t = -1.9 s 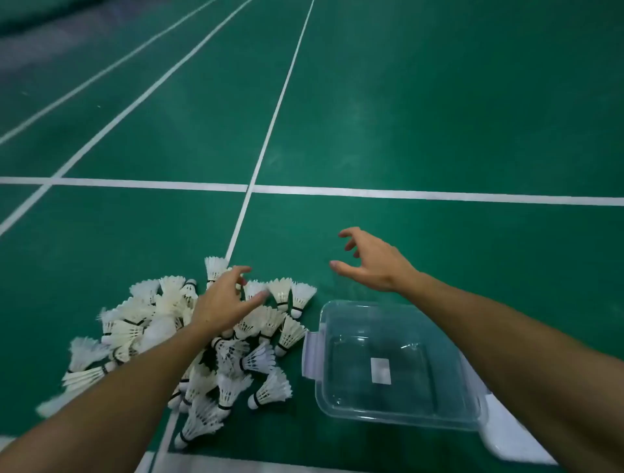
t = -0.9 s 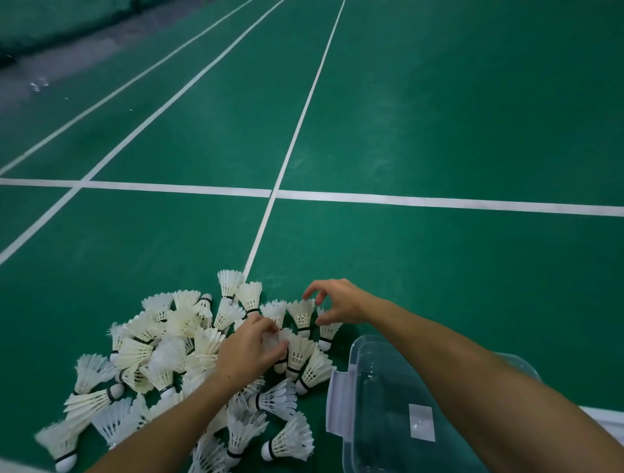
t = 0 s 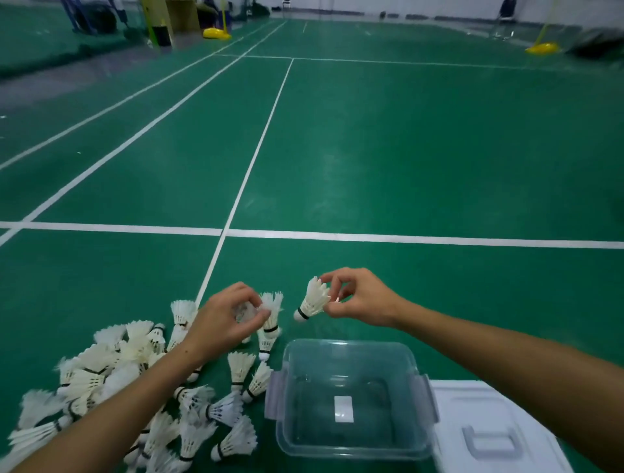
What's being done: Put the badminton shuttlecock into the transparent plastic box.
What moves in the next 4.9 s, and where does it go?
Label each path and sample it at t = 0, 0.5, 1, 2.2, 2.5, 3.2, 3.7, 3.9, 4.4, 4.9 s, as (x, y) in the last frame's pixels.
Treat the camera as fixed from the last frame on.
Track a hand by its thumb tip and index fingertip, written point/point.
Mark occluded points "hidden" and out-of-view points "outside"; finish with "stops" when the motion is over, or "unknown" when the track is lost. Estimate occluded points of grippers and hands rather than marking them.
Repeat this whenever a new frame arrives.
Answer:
white feather shuttlecock: (312, 298) (320, 414) (314, 429) (314, 438) stops
white feather shuttlecock: (272, 309) (294, 331) (300, 335) (361, 389) (354, 408) (332, 428) (346, 424) (346, 424) (346, 424) (339, 428)
white feather shuttlecock: (246, 314) (260, 330) (266, 338) (317, 348) (307, 347) (299, 350) (330, 356) (338, 358) (370, 390) (355, 427)
left hand: (270, 313)/(261, 314) (284, 331)/(274, 328) (289, 340)/(283, 338) (342, 363)/(346, 347) (331, 360)/(336, 343) (325, 361)/(329, 341) (356, 365)/(343, 286) (368, 365)/(345, 281) (356, 371)/(347, 337) (336, 446)/(352, 385)
right hand: (330, 315)/(336, 308) (326, 440)/(331, 391) (324, 452)/(316, 407) (362, 399)/(345, 356) (356, 425)/(351, 391) (329, 450)/(325, 401) (326, 394)/(334, 331) (325, 380)/(330, 329) (370, 407)/(362, 370) (354, 441)/(353, 402)

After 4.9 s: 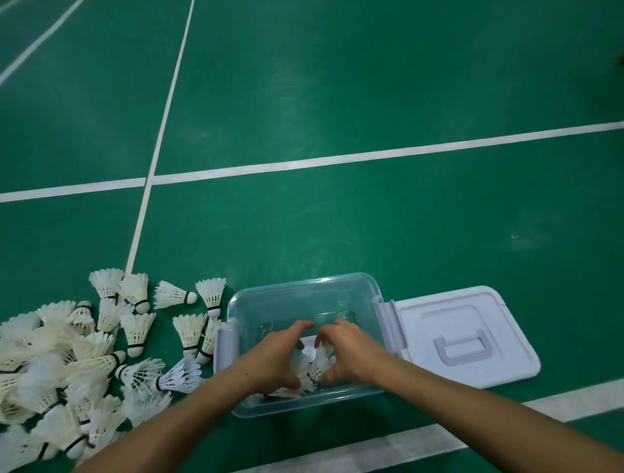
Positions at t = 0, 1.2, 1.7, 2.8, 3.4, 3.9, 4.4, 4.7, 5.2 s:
white feather shuttlecock: (212, 295) (212, 295) (212, 295) (247, 246) (325, 284) (354, 330) (348, 340) (328, 354) (324, 366)
white feather shuttlecock: (210, 340) (210, 340) (210, 340) (214, 314) (251, 307) (314, 353) (307, 363) (301, 367) (301, 361)
white feather shuttlecock: (189, 333) (189, 333) (189, 333) (203, 321) (234, 315) hidden hidden hidden hidden
left hand: (301, 388)/(313, 323) (262, 329)/(253, 284) (179, 331)/(160, 303) (230, 325)/(216, 311) (258, 330)/(256, 298) (315, 364)/(336, 339) (306, 380)/(322, 352) (297, 380)/(314, 356) (300, 374)/(318, 345)
right hand: (320, 378)/(316, 340) (298, 357)/(299, 309) (180, 291)/(176, 254) (265, 248)/(245, 231) (345, 297)/(336, 269) (368, 339)/(363, 316) (358, 339)/(349, 319) (339, 361)/(334, 330) (342, 383)/(327, 349)

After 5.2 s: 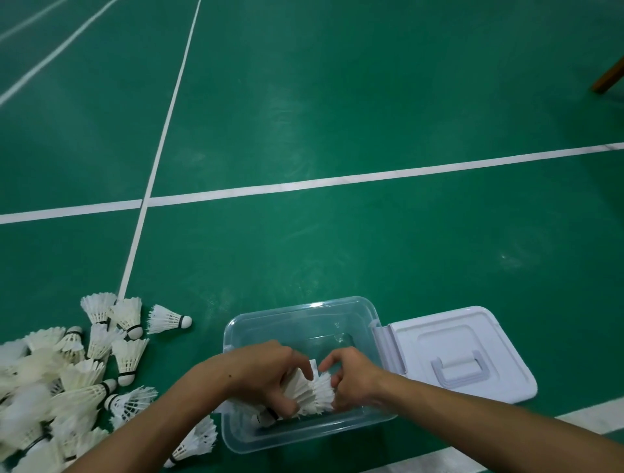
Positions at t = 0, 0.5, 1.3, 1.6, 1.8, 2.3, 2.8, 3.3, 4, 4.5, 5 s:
white feather shuttlecock: (321, 392) (323, 387) (319, 378) (314, 377) (305, 378) (311, 384) (312, 384) (318, 399) stops
white feather shuttlecock: (297, 388) (284, 362) (359, 338) (353, 349) (338, 356) (327, 385) (330, 384) (338, 394) (339, 385) (325, 379) (316, 383)
white feather shuttlecock: hidden hidden hidden hidden hidden hidden hidden (286, 375) (367, 347) (352, 361) (331, 381)
left hand: (296, 401)/(314, 370) (288, 379)/(303, 335) (321, 389)/(335, 349) (312, 389)/(326, 358) (301, 392)/(316, 362) (313, 397)/(329, 364) (318, 384)/(326, 352) (338, 325)/(326, 269) (348, 417)/(348, 362) (327, 399)/(332, 358) (337, 403)/(337, 371)
right hand: (339, 410)/(323, 374) (334, 389)/(329, 348) (368, 341)/(375, 346) (355, 349)/(361, 352) (346, 355)/(348, 358) (345, 395)/(347, 390) (339, 401)/(343, 377) (307, 374)/(309, 345) (383, 367)/(390, 365) (366, 377)/(370, 375) (343, 396)/(348, 387)

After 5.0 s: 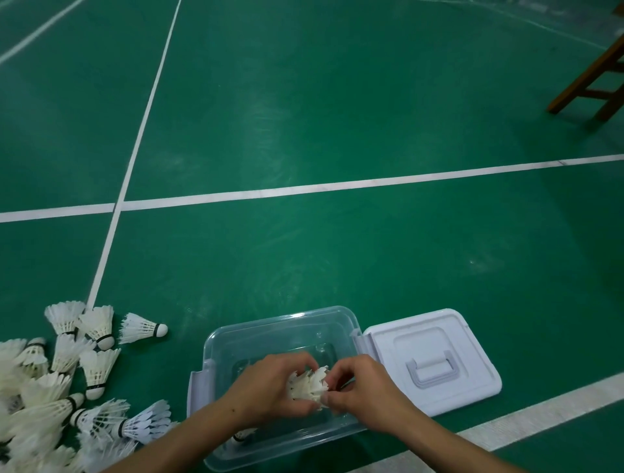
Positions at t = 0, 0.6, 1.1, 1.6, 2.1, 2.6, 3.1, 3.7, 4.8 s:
white feather shuttlecock: (297, 387) hidden hidden hidden hidden hidden (324, 397) stops
white feather shuttlecock: (312, 385) (335, 398) (336, 391) stops
white feather shuttlecock: (140, 329) (140, 329) (140, 329) (140, 329) (135, 324) (165, 289) (240, 296) (259, 367) (250, 379)
white feather shuttlecock: (98, 326) (98, 326) (98, 326) (98, 326) (98, 326) (118, 316) (120, 315) (184, 333) (219, 322)
white feather shuttlecock: (97, 371) (97, 371) (97, 371) (97, 371) (97, 371) (125, 368) (131, 366) hidden (174, 345)
left hand: (317, 406)/(317, 375) (343, 418)/(335, 384) (332, 387)/(322, 344) (95, 357)/(75, 340) (127, 338)/(92, 302) (130, 320)/(112, 311) (137, 317)/(114, 304) (187, 348)/(181, 320) (219, 346)/(214, 312)
right hand: (323, 400)/(328, 390) (351, 349)/(348, 342) (325, 301)/(321, 293) (112, 326)/(112, 314) (136, 338)/(131, 315) (168, 302)/(168, 281) (238, 319)/(228, 280) (257, 384)/(260, 354) (262, 374)/(274, 338)

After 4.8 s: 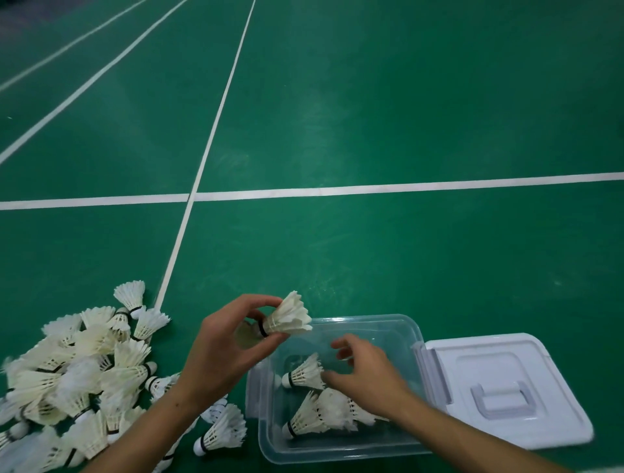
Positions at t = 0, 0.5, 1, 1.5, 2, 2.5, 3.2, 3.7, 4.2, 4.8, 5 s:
white feather shuttlecock: (286, 316) (352, 328) (339, 361) (323, 371) (331, 375) (330, 373) (330, 370) hidden hidden (318, 381) (318, 381)
white feather shuttlecock: (248, 334) (259, 335) (271, 337) (268, 340) (306, 342) (334, 353) (360, 363) (341, 368) (337, 373) stops
left hand: (285, 340)/(281, 305) (347, 352)/(344, 311) (304, 339)/(301, 309) (301, 337)/(298, 309) (347, 347)/(325, 275) (397, 329)/(367, 264) (336, 377)/(342, 354) (328, 374)/(334, 352) (339, 369)/(333, 332) (202, 386)/(182, 350) (161, 401)/(139, 371)
right hand: (319, 373)/(331, 339) (358, 342)/(375, 315) (336, 368)/(349, 350) (321, 387)/(335, 363) (332, 382)/(339, 325) (343, 373)/(341, 324) (361, 375)/(368, 342) (342, 388)/(349, 346) (342, 388)/(355, 345) (230, 377)/(235, 325) (160, 398)/(170, 346)

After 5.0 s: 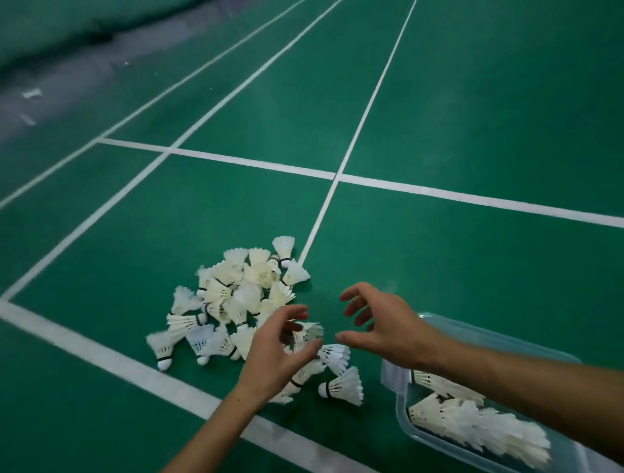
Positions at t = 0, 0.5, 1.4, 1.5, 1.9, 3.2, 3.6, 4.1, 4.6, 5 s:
white feather shuttlecock: (308, 335) (308, 335) (306, 325) (308, 321) (343, 287) (528, 381) (527, 372) (516, 380) (520, 381) (491, 387)
white feather shuttlecocks: (305, 371) (305, 371) (287, 348) (290, 346) (376, 312) outside outside outside outside outside
left hand: (323, 339)/(309, 309) (301, 372)/(288, 337) (266, 373)/(269, 368) (268, 372)/(268, 367) (296, 337)/(291, 330) (494, 402)/(498, 391) (499, 399)/(503, 390) (477, 381)/(480, 371) (466, 387)/(466, 377) (465, 390)/(468, 381)
right hand: (333, 337)/(340, 298) (314, 350)/(310, 309) (318, 305)/(314, 309) (319, 300)/(316, 304) (359, 273)/(359, 275) (547, 386)/(548, 381) (538, 366)/(527, 366) (536, 378)/(547, 372) (533, 387)/(543, 375) (500, 389)/(505, 370)

